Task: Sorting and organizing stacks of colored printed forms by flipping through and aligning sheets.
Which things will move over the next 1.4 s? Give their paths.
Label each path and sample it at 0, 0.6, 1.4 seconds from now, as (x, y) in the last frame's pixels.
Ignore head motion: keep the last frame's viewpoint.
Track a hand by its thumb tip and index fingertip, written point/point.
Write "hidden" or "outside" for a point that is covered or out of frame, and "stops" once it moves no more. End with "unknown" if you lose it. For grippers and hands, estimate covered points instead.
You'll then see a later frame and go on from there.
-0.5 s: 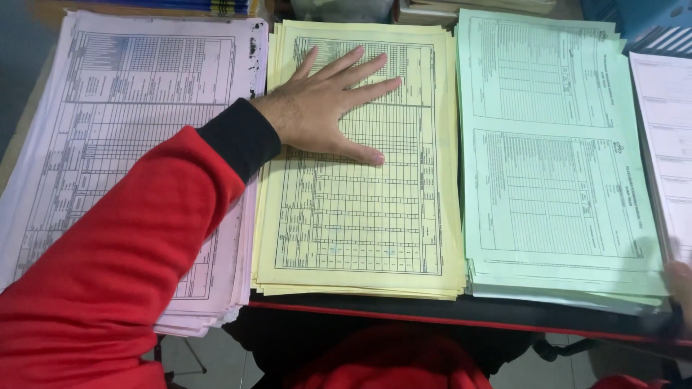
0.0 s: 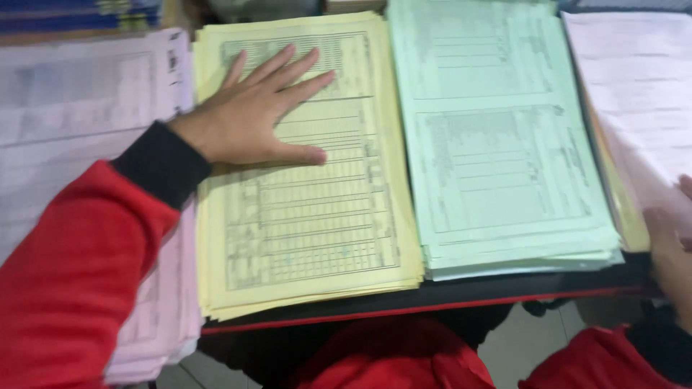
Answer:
pale pink printed form: (642, 108) (687, 118) (339, 112)
left hand: (326, 163)/(334, 73) (338, 142)/(349, 66) (221, 81)/(213, 84)
right hand: (653, 209)/(683, 183) outside (598, 211)/(593, 249)

